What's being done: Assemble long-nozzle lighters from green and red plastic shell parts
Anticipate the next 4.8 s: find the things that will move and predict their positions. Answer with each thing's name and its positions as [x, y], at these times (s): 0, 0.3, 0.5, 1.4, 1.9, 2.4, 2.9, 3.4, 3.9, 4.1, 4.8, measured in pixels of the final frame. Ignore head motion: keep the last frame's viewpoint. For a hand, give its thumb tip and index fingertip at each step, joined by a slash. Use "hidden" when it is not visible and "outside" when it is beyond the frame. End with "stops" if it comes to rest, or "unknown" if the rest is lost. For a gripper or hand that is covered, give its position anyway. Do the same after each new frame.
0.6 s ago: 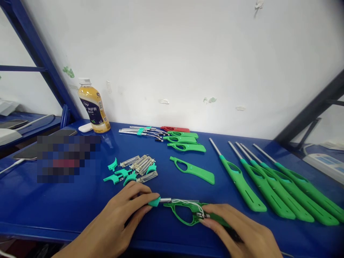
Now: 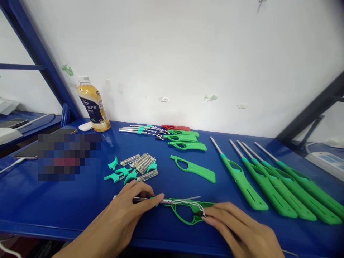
metal nozzle tube with teal collar and wires: [155, 201] [155, 202] [155, 202] [154, 201] [154, 198] [137, 199] stops
teal plastic trigger: [152, 167] [152, 167] [152, 167] [152, 167] [152, 167] [152, 164] [161, 165] [187, 209] [193, 212] stops
left hand: [141, 198]/[166, 196] [145, 200]/[165, 194] [143, 200]/[163, 195] [149, 200]/[160, 209] [145, 197]/[158, 202] [150, 166]/[151, 162] [155, 166]/[160, 165] [163, 199]/[187, 203] [170, 203]/[189, 209] [170, 204]/[189, 207] [174, 200]/[193, 204]
right hand: [215, 223]/[202, 216] [216, 223]/[202, 217] [214, 222]/[201, 216] [212, 222]/[200, 216] [211, 221]/[200, 215] [211, 219]/[200, 213] [211, 217]/[201, 214] [210, 218]/[200, 214] [209, 221]/[201, 220] [211, 221]/[201, 220] [211, 217]/[201, 214]

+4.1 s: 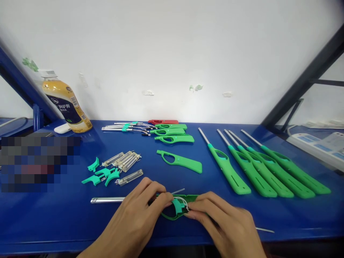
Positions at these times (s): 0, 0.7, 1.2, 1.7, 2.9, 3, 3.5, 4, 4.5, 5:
screwdriver with red and clear handle: [265, 230] [265, 230] [265, 230] [265, 230] [265, 230] [265, 230] [265, 230] [265, 230] [249, 217] [235, 205]
left hand: [153, 201]/[173, 202] [157, 197]/[176, 198] [169, 205]/[174, 206] [171, 208]/[177, 202] [167, 208]/[172, 212] [167, 207]/[175, 207] [168, 207]/[177, 192] [167, 206]/[175, 194] [165, 204]/[173, 203] [165, 207]/[173, 206]
right hand: [195, 213]/[186, 213] [194, 209]/[186, 207] [197, 207]/[185, 207] [196, 208]/[186, 207] [192, 214]/[185, 211] [194, 213]/[185, 209] [186, 190]/[170, 190] [192, 195]/[174, 195] [196, 193]/[176, 194] [190, 199]/[180, 190]

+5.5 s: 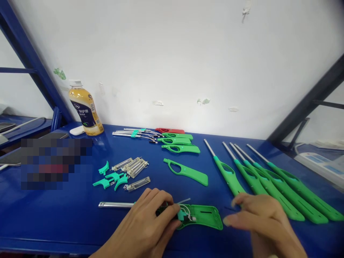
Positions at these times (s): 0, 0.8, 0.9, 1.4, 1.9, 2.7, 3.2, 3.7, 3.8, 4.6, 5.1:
open green lighter shell half: [198, 216] [187, 218] stops
metal nozzle tube with teal collar and wires: [125, 205] [138, 207] stops
clear lighter fuel tank: [138, 184] [138, 184] [138, 184] [133, 186] [153, 181] [173, 172] [169, 175] [167, 177] [166, 177] [159, 183] [198, 179]
screwdriver with red and clear handle: [230, 209] [216, 175] stops
left hand: [171, 215]/[180, 215] outside/[168, 166] [154, 223]/[146, 144] [123, 178]/[126, 180] [133, 185]/[128, 185] [127, 179]/[130, 186] [149, 165]/[154, 171] [158, 171]/[156, 173] [157, 172]/[154, 173] [161, 178]/[133, 182] [166, 176]/[169, 172]
right hand: [248, 235]/[217, 213] [197, 222]/[219, 166] [190, 209]/[216, 160] [144, 188]/[139, 182] [161, 179]/[157, 181] [178, 173]/[173, 170] [172, 177]/[168, 176] [171, 177]/[164, 176] [171, 178]/[162, 176] [185, 185]/[160, 183] [203, 185]/[191, 177]

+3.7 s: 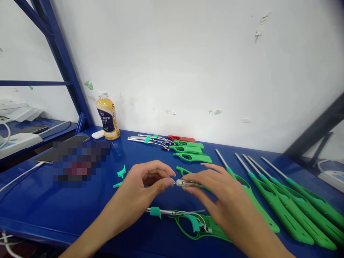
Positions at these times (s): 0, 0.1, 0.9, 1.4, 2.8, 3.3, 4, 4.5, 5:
open green lighter shell half: [206, 227] [206, 227] [206, 227] [206, 227] [214, 225] stops
clear lighter fuel tank: [187, 184] [186, 185] [178, 189] [217, 189] [219, 211] [221, 211] [220, 211] [218, 213] [217, 214]
left hand: [178, 178]/[175, 179] [177, 179]/[173, 180] [183, 185]/[154, 186] [184, 184]/[186, 180] [196, 207]/[203, 215] stops
right hand: [188, 185]/[182, 184] [188, 186]/[180, 184] [201, 194]/[178, 190] [220, 195]/[207, 186] [221, 213]/[216, 218] [223, 212]/[219, 216] [218, 212]/[215, 215] [214, 218]/[215, 212] [220, 212]/[214, 221]

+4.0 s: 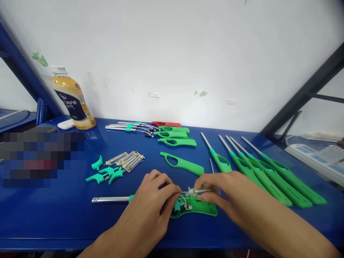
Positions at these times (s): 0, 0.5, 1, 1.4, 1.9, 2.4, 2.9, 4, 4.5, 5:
right hand: [199, 192]/[196, 195] [194, 198]/[196, 192] [201, 192]/[195, 201] [199, 198]/[194, 205] [201, 195]/[194, 203] [201, 199]/[194, 203] [202, 199]/[196, 201] [200, 197]/[194, 204] [201, 199]/[197, 203] [200, 199]/[197, 205]

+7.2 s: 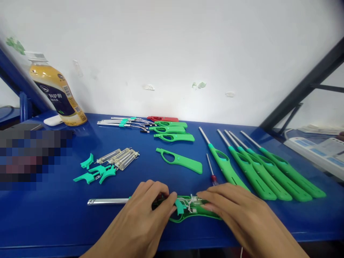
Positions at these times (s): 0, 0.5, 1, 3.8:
open green lighter shell half: [195, 209] [195, 210] [197, 210] [181, 214]
metal nozzle tube with teal collar and wires: [121, 201] [124, 198] [124, 198] [103, 194]
green lighter shell cover: [181, 161] [181, 161] [181, 161] [183, 208]
left hand: [165, 203]/[179, 196] [164, 206]/[182, 201] [161, 210]/[191, 204] [143, 198]/[160, 196]
right hand: [213, 202]/[195, 197] [220, 205]/[196, 201] [212, 207]/[193, 200] [217, 226]/[186, 202]

